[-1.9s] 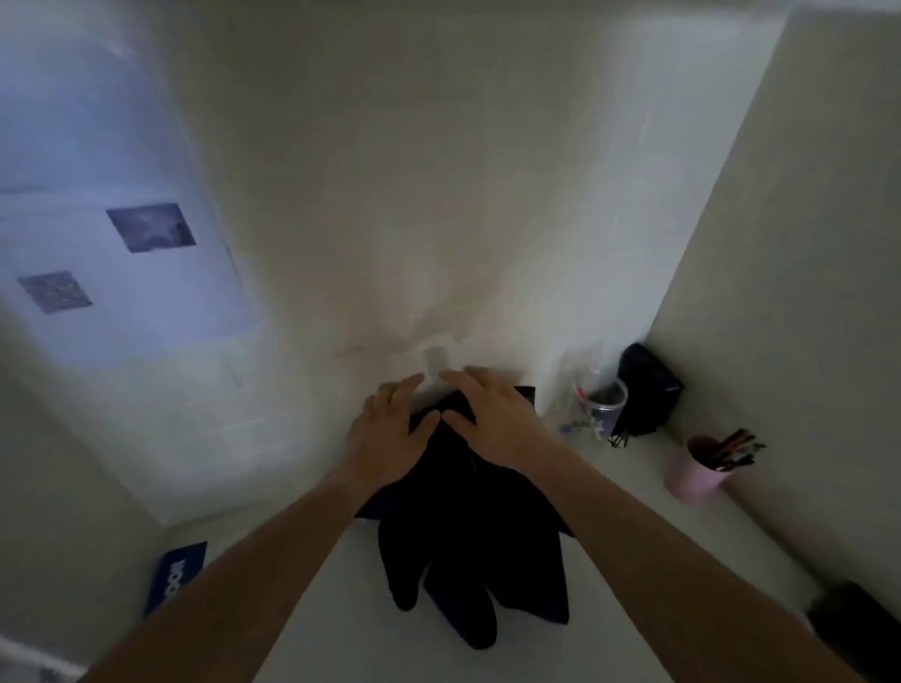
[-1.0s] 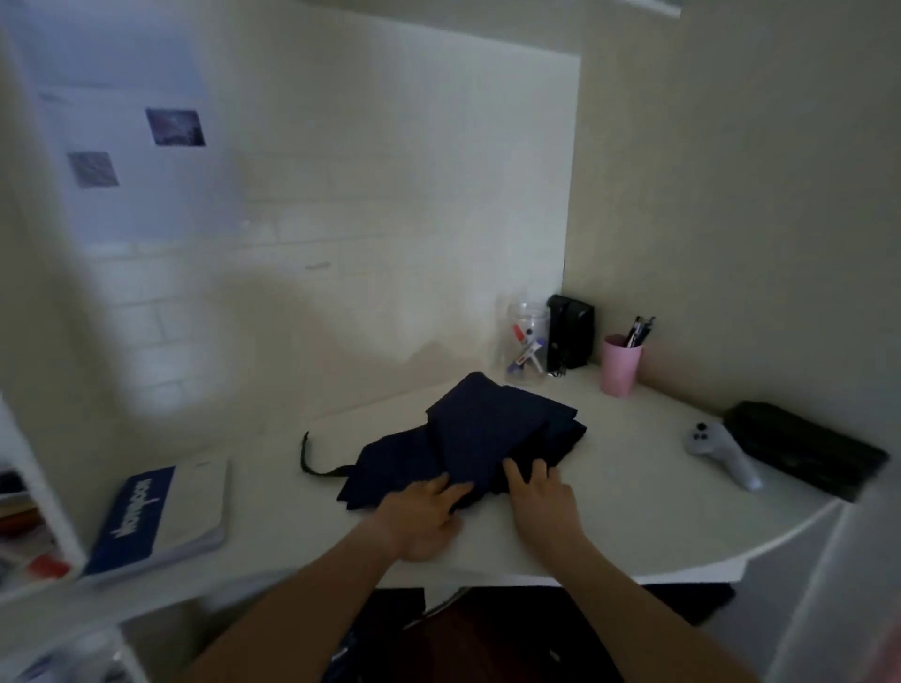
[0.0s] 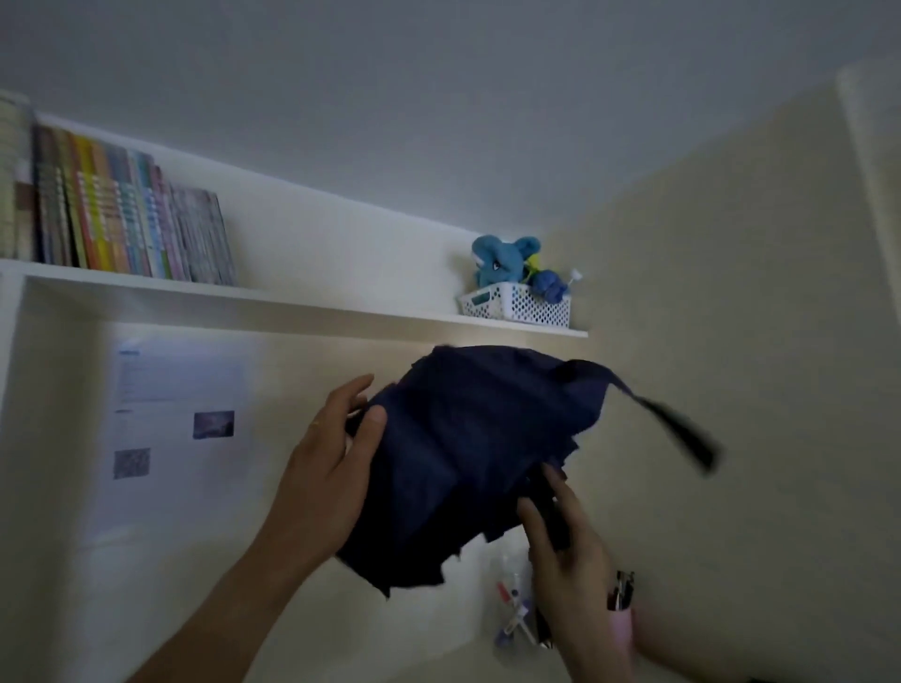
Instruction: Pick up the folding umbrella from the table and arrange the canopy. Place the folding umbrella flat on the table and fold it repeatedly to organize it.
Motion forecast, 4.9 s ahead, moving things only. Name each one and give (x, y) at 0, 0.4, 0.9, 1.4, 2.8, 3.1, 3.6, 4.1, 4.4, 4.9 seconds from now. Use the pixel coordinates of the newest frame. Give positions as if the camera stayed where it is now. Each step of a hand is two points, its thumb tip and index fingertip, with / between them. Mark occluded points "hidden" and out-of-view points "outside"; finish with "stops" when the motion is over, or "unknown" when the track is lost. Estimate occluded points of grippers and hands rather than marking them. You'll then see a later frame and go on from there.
navy folding umbrella: (465, 451) (508, 397) (576, 389) (486, 508) outside outside (342, 625) outside outside outside
left hand: (374, 410)/(374, 374) (349, 374)/(356, 350) (404, 388)/(424, 424) (372, 541)/(382, 559) outside outside (262, 652)/(269, 647) outside outside outside
right hand: (538, 496)/(540, 474) (539, 495)/(554, 469) (535, 479)/(540, 481) (487, 590)/(489, 589) (431, 526)/(432, 525) (421, 508)/(424, 504) (424, 496)/(419, 493) outside outside outside

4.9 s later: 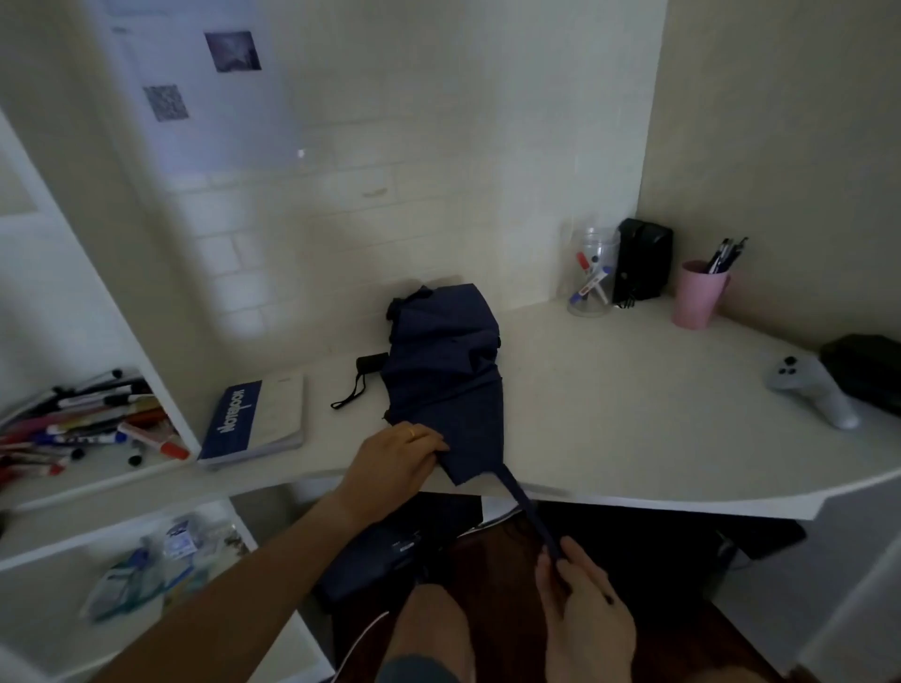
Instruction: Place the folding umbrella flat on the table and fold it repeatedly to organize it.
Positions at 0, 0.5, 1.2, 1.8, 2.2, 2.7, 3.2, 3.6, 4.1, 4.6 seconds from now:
navy folding umbrella: (445, 373) (452, 367) (432, 372) (432, 368) (430, 359) (429, 352) (433, 376) (437, 376) (427, 372) (427, 379)
left hand: (433, 452)/(442, 448) (428, 426)/(447, 416) (415, 458)/(425, 416) (409, 423)/(394, 398) (404, 426)/(414, 428) (391, 408)/(402, 409) (383, 418)/(360, 413) (397, 413)/(375, 391) (374, 331)/(381, 340) (393, 366)/(372, 356)
right hand: (550, 566)/(549, 547) (509, 413)/(492, 393) (471, 445)/(467, 406) (497, 386)/(503, 378) (487, 408)/(499, 396) (463, 414)/(458, 408) (494, 407)/(487, 396) (478, 402)/(494, 373) (453, 370)/(461, 351) (463, 392)/(468, 361)

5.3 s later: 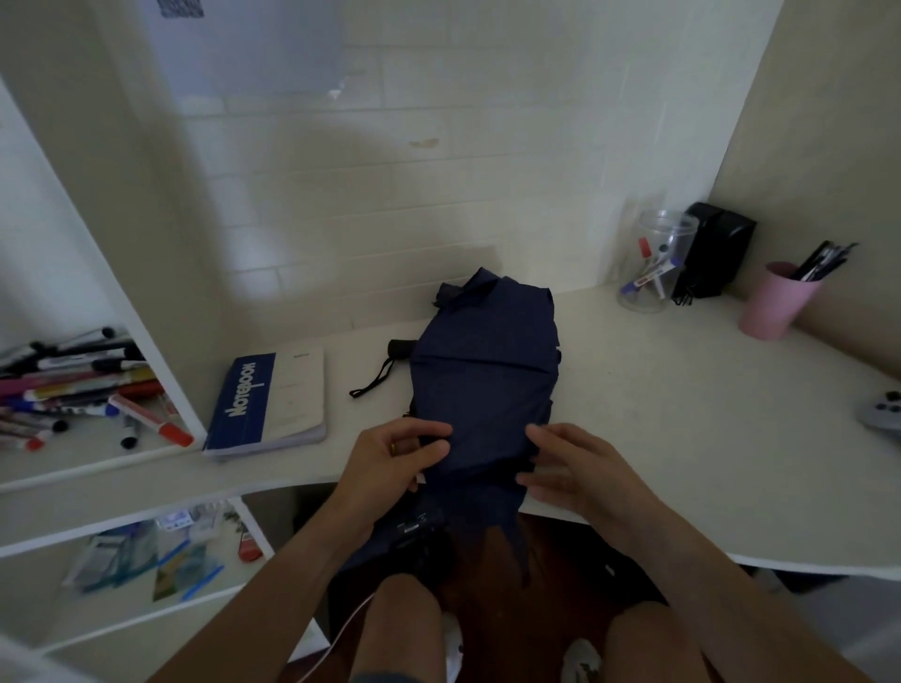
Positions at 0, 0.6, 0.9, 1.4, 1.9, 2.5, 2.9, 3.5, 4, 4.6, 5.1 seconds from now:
left hand: (445, 443)/(451, 430) (428, 433)/(421, 419) (419, 375)/(425, 375) (420, 377)/(423, 368) (478, 468)/(489, 423) (463, 475)/(460, 408) (438, 354)/(424, 360) (445, 295)/(450, 294) (448, 346)/(456, 355) (453, 402)/(463, 403) (444, 407)/(456, 407)
right hand: (525, 434)/(523, 444) (517, 462)/(521, 468) (517, 437)/(521, 443) (509, 444)/(527, 453) (510, 450)/(513, 408) (520, 467)/(516, 413) (564, 353)/(573, 342) (547, 329)/(554, 300) (549, 377)/(555, 353) (539, 421)/(548, 412) (541, 450)/(545, 441)

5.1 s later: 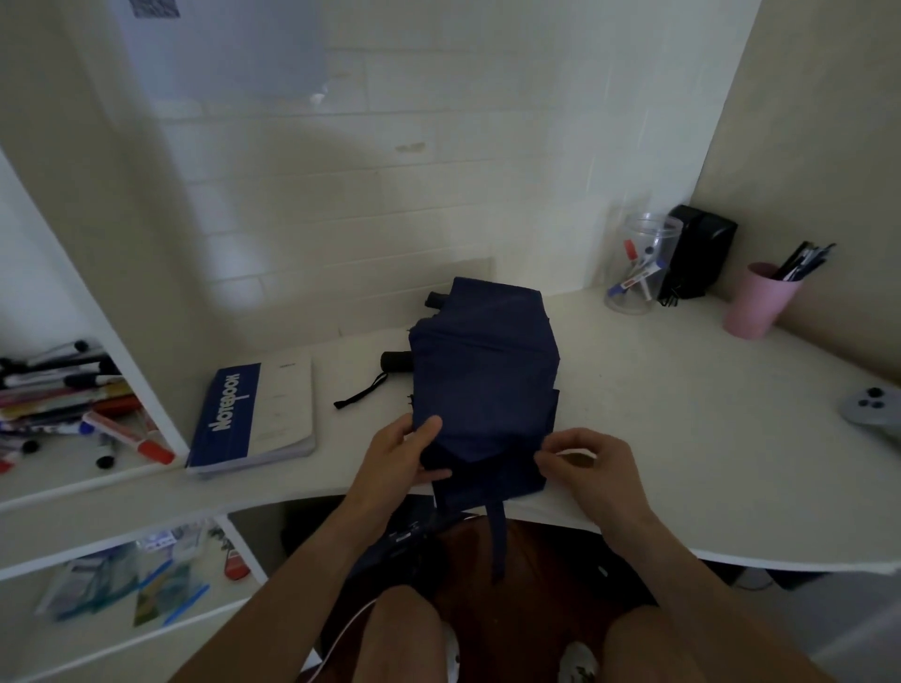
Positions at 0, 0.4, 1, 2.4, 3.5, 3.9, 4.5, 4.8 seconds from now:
navy folding umbrella: (484, 384) (480, 385) (480, 388) (485, 398) (485, 375) (486, 375) (488, 372) (484, 360)
left hand: (437, 415)/(449, 415) (427, 409)/(439, 413) (432, 438)/(414, 481) (491, 476)/(498, 434) (466, 460)/(453, 400) (465, 406)/(447, 390) (451, 329)/(448, 332) (431, 383)/(438, 390)
right hand: (536, 457)/(540, 447) (530, 440)/(532, 429) (539, 443)/(536, 448) (543, 450)/(552, 440) (508, 398)/(517, 376) (519, 325)/(531, 310) (533, 392)/(547, 368) (542, 410)/(538, 365)

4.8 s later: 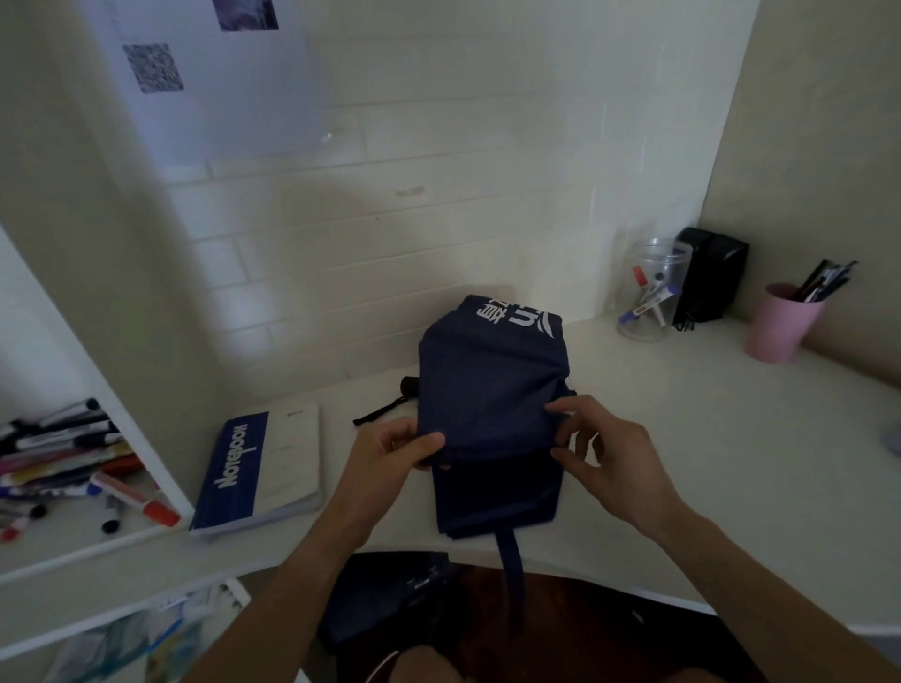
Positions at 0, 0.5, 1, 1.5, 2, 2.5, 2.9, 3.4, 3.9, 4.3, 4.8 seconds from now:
navy folding umbrella: (493, 406) (493, 420) (494, 427) (498, 429) (501, 427) (495, 429) (501, 439) (511, 449) stops
left hand: (439, 433)/(446, 440) (454, 468)/(424, 500) (471, 509)/(463, 460) (482, 465)/(478, 445) (493, 503)/(489, 445) (495, 505)/(489, 446) (442, 485)/(423, 467) (483, 517)/(449, 436) (471, 521)/(459, 503) (471, 515)/(467, 518) (473, 513)/(472, 517)
right hand: (558, 457)/(550, 409) (556, 460)/(564, 452) (544, 453)/(536, 430) (510, 510)/(500, 449) (530, 513)/(530, 443) (528, 374)/(540, 374) (560, 474)/(549, 436) (566, 484)/(563, 472) (574, 519)/(575, 514) (547, 514)/(537, 440) (525, 381)/(530, 371)

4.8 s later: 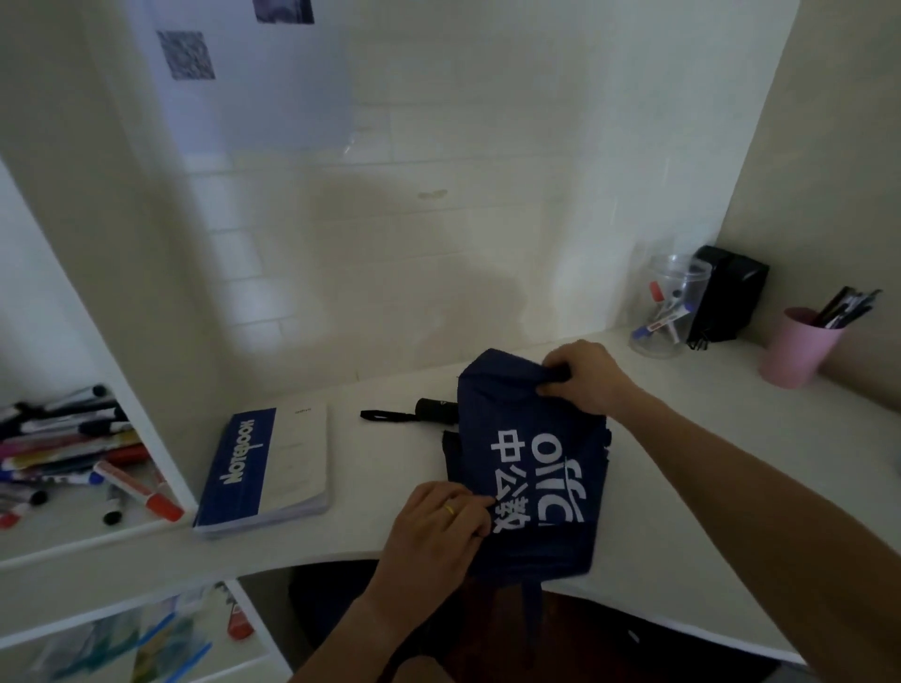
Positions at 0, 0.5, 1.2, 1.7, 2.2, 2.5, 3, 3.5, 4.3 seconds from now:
left hand: (483, 525)/(482, 530) (478, 514)/(489, 509) (488, 438)/(456, 428) (475, 484)/(483, 466) (490, 439)/(485, 431) (498, 464)/(490, 452) (467, 504)/(429, 526) (462, 482)/(455, 452) (465, 506)/(461, 467)
right hand: (541, 392)/(545, 383) (584, 386)/(608, 350) (579, 498)/(603, 454) (589, 464)/(601, 446) (582, 536)/(577, 496) (571, 476)/(576, 472) (570, 532)/(580, 493) (571, 540)/(577, 470) (577, 474)/(592, 453)

